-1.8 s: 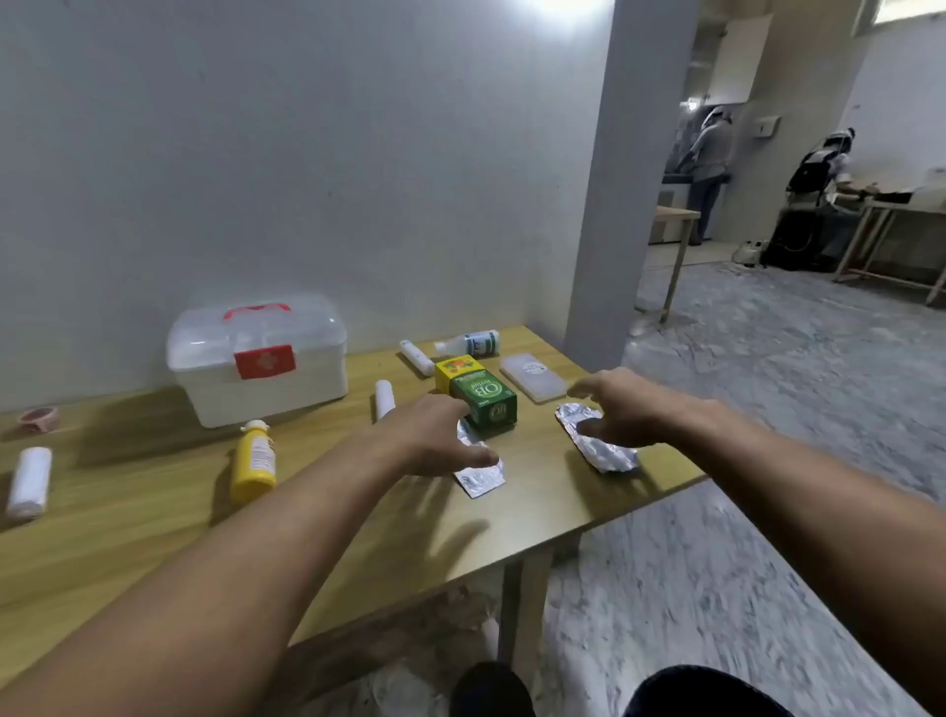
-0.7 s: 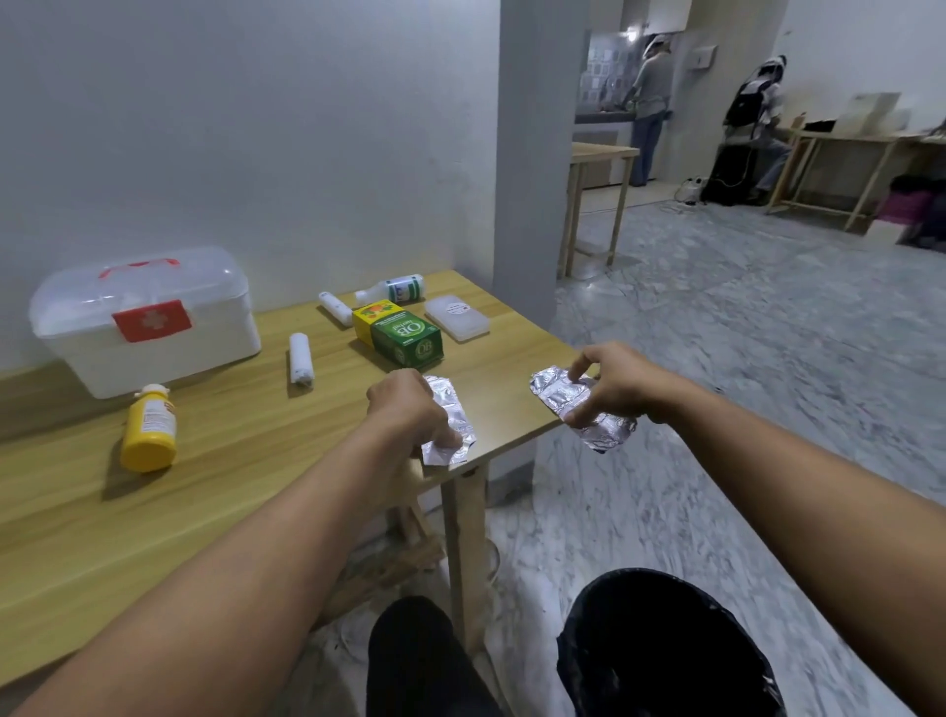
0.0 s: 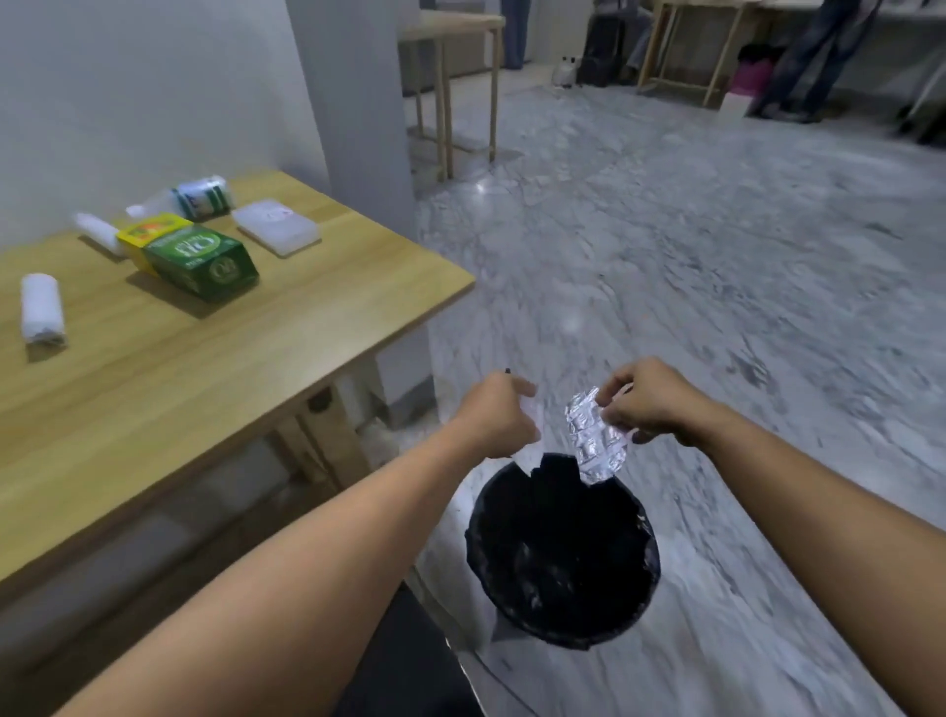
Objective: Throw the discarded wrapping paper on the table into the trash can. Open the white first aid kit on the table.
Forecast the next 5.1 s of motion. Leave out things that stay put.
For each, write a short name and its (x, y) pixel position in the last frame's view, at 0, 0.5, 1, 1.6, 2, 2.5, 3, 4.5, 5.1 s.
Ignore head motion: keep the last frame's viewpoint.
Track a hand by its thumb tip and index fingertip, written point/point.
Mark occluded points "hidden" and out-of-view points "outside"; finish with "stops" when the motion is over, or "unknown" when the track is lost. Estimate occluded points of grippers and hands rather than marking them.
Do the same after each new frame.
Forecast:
small silver foil wrapper: (529, 412) (540, 501) (540, 562) hidden hidden hidden hidden hidden hidden
crumpled silver and green foil wrapper: (596, 436) (595, 512) (568, 560) hidden hidden hidden hidden hidden hidden
left hand: (532, 430)/(533, 390) (563, 516)/(548, 485) (539, 440)/(515, 416) (318, 264)/(297, 251) outside outside outside outside outside
right hand: (615, 420)/(602, 411) (612, 498)/(599, 497) (576, 434)/(581, 429) (401, 230)/(405, 209) outside outside outside outside outside

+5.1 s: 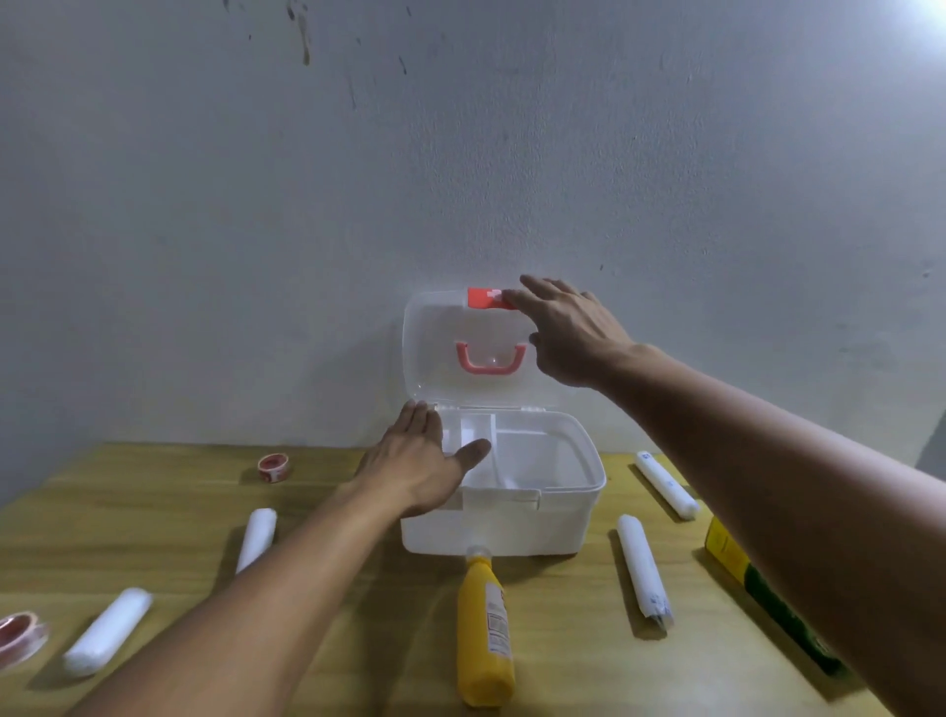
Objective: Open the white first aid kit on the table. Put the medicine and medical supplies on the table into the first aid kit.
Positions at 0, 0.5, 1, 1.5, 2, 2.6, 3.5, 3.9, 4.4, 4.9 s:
green and yellow medicine box: (772, 599) (772, 599) (776, 522) (569, 454) (520, 461) (510, 469) (529, 481) stops
flat translucent plastic case: (883, 574) (883, 574) (883, 574) (883, 574) (883, 574) (883, 574) (885, 579) (829, 522) (565, 432) (511, 457)
left hand: (483, 440)/(432, 402) (498, 431)/(463, 400) (495, 441)/(471, 408) (494, 442)/(469, 410) (495, 441)/(470, 411) (493, 443)/(470, 413) (626, 483)/(615, 432) (639, 476)/(615, 421) (473, 422)/(453, 413) (464, 445)/(451, 404)
right hand: (535, 341)/(505, 289) (718, 530)/(730, 512) (728, 518)/(720, 461) (553, 449)/(533, 420) (525, 478)/(510, 426) (512, 480)/(520, 459) (854, 581)/(873, 554) (851, 574)/(856, 533) (592, 447)/(577, 409) (507, 482)/(519, 440)

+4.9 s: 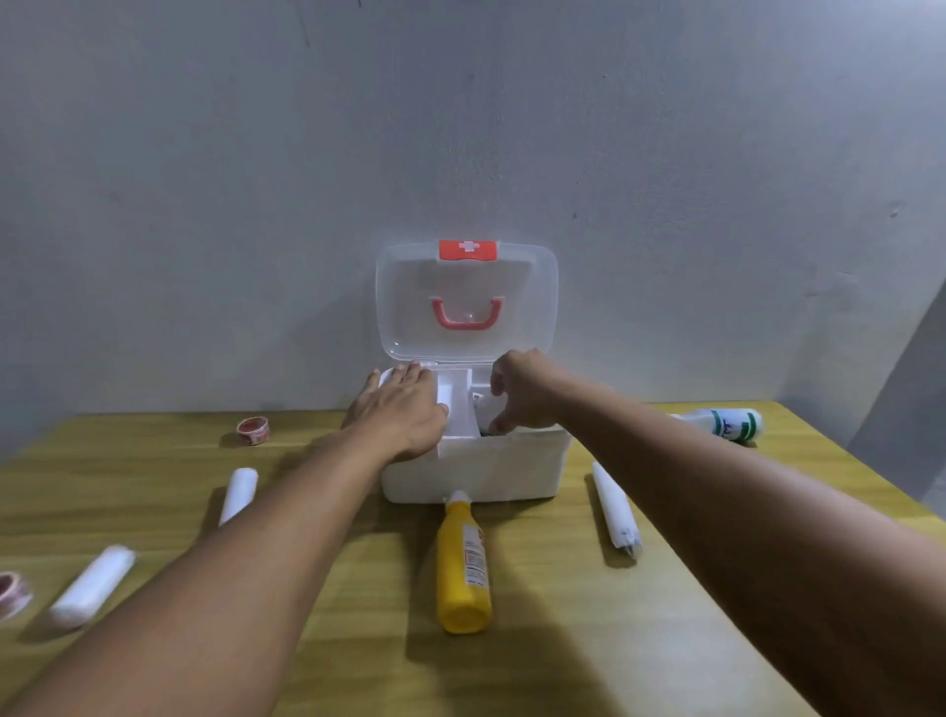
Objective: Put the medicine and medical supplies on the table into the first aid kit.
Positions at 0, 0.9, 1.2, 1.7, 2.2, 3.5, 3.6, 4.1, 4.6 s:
white bottle with green label: (724, 424) (724, 424) (724, 424) (701, 403) (597, 329) (494, 413) stops
yellow bottle with white cap: (463, 566) (463, 566) (463, 566) (463, 566) (463, 566) (463, 566) (463, 566) (532, 551) (547, 377)
left hand: (440, 398)/(427, 359) (471, 383)/(458, 385) (469, 398)/(466, 380) (470, 386)/(463, 398) (424, 381)/(423, 378) (423, 383)/(426, 383) (426, 381)/(430, 396) (433, 393)/(437, 404) (466, 391)/(472, 386)
right hand: (484, 432)/(496, 392) (630, 371)/(613, 371) (692, 425)/(679, 396) (702, 419)/(680, 400) (580, 304)/(578, 246) (501, 404)/(495, 381) (481, 461)/(498, 459) (507, 548)/(532, 537) (534, 395)/(546, 353)

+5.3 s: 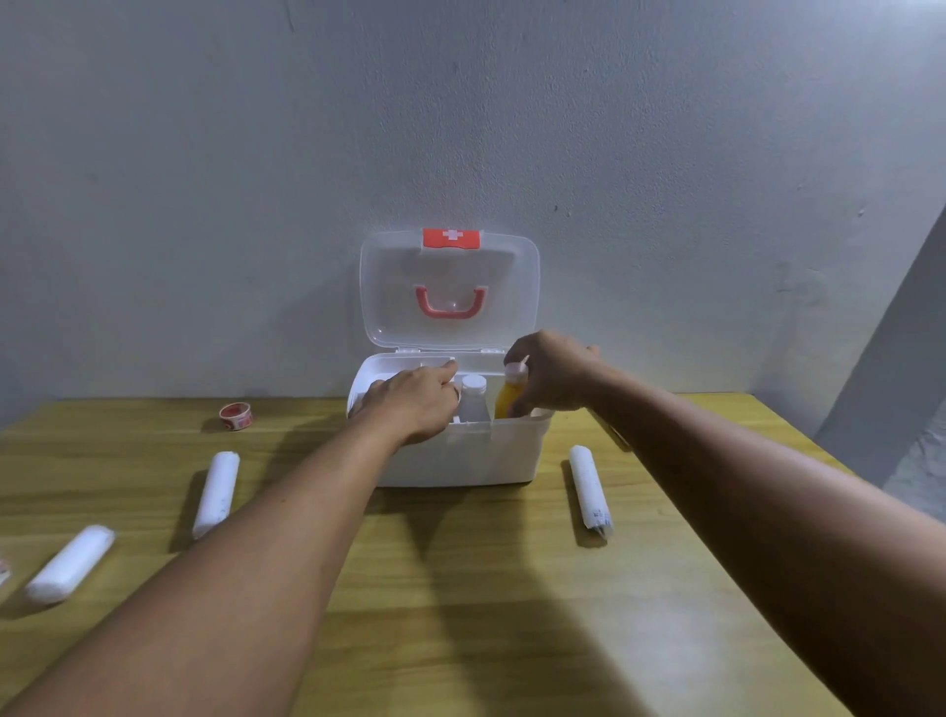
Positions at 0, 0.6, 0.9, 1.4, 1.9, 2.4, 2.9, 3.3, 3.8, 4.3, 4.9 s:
white gauze roll: (590, 489) (590, 489) (618, 491) (618, 422) (598, 401) (511, 364) hidden hidden hidden hidden hidden
white gauze roll: (615, 432) (623, 430) (626, 429) (631, 428) (614, 406) (533, 360) hidden hidden hidden hidden hidden
white gauze roll: (71, 563) (71, 563) (71, 563) (71, 563) (71, 563) (71, 563) (71, 563) (71, 563) (71, 562) (72, 561) (203, 423)
left hand: (445, 383)/(453, 356) (452, 380)/(455, 357) (437, 373)/(442, 394) (436, 375)/(438, 353) (437, 381)/(442, 352) (427, 389)/(442, 356) (436, 384)/(441, 358) (409, 342)/(414, 328) (230, 425)/(233, 432) (91, 560)/(22, 585) (215, 434)/(199, 446)
right hand: (500, 411)/(504, 365) (585, 418)/(595, 417) (582, 474)/(596, 464) (584, 414)/(603, 405) (580, 381)/(581, 358) (489, 359)/(522, 316) (514, 389)/(512, 389) (489, 346)/(500, 343) (476, 366)/(499, 353) (469, 360)/(496, 366) (477, 366)/(497, 358)

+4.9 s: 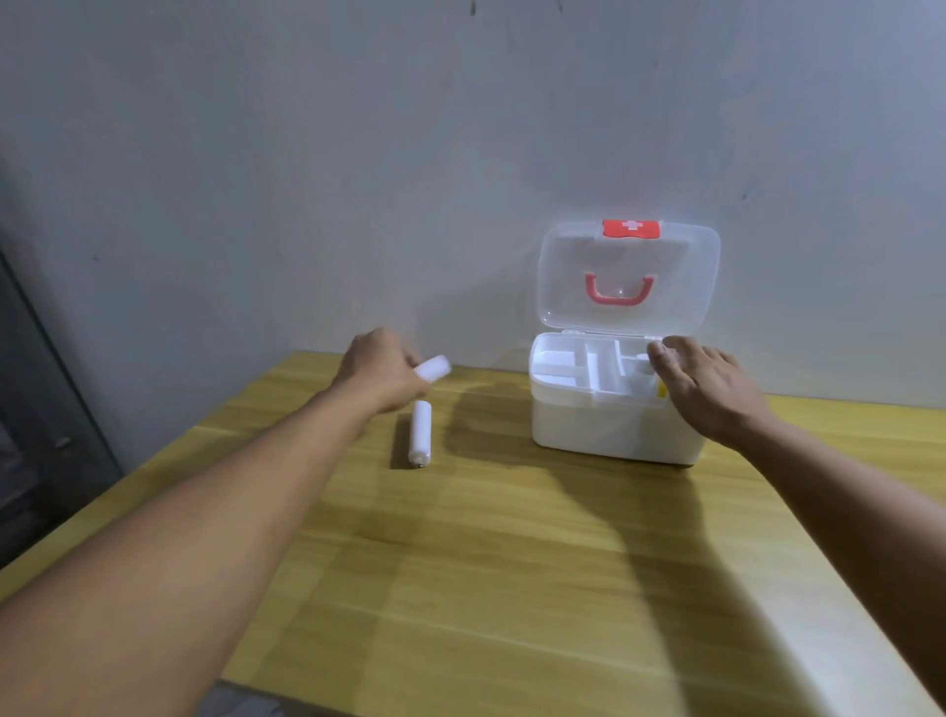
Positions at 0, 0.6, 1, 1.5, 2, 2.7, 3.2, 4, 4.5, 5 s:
white gauze roll: (424, 373) (582, 358) (584, 345) (574, 349) (560, 350) stops
white gauze roll: (420, 432) (420, 432) (420, 432) (420, 432) (420, 432) (453, 366) (498, 342) (587, 340) (589, 338) (603, 364)
red and white tape roll: (423, 375) (423, 375) (423, 375) (423, 375) hidden hidden hidden (581, 368) (575, 377) (575, 377)
left hand: (434, 381)/(423, 389) (574, 368)/(583, 357) (562, 352)/(572, 358) (546, 349)/(559, 340) (468, 386)/(442, 381) (459, 364)/(442, 368) (501, 348)/(504, 341) (590, 340)/(592, 346) (588, 345)/(590, 342) (597, 349)/(596, 349)

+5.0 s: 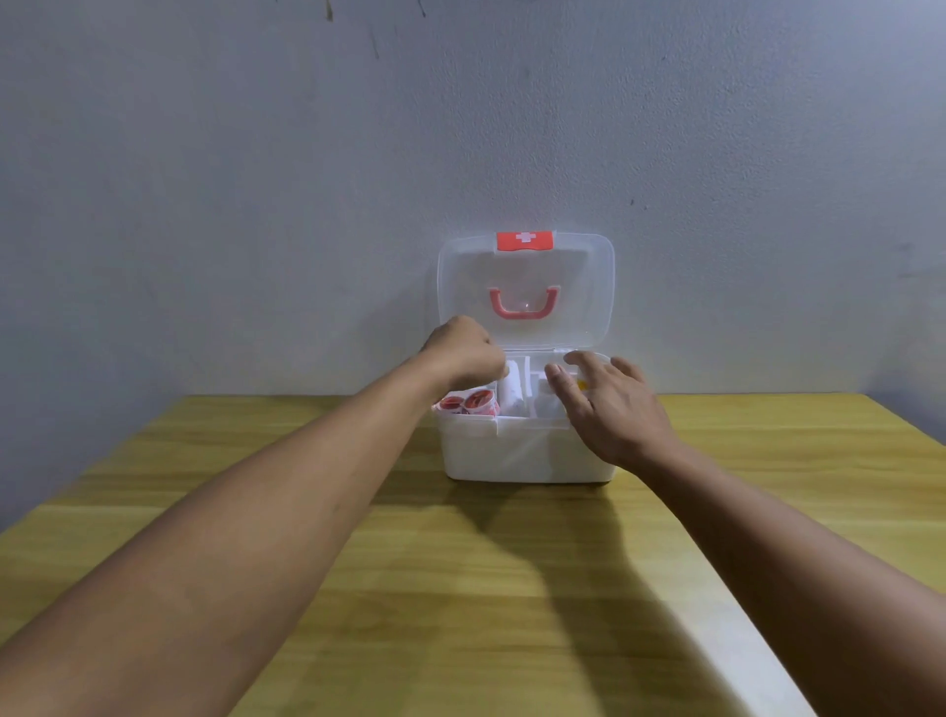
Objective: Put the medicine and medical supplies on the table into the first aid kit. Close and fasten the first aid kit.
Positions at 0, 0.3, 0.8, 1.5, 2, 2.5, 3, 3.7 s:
white first aid kit with red latch: (526, 380) (526, 380) (526, 380) (526, 380) (530, 375) (524, 407) stops
left hand: (500, 370)/(502, 369) (506, 397)/(496, 391) (485, 401)/(507, 378) (473, 314)/(442, 270) (442, 312)/(438, 268) (462, 375)/(465, 323) (520, 433)/(499, 353) (494, 429)/(495, 343)
right hand: (552, 367)/(567, 358) (553, 366)/(567, 357) (553, 367)/(567, 358) (551, 364)/(561, 356) (558, 296)/(568, 239) (537, 435)/(536, 357) (550, 436)/(556, 364) (573, 429)/(554, 353)

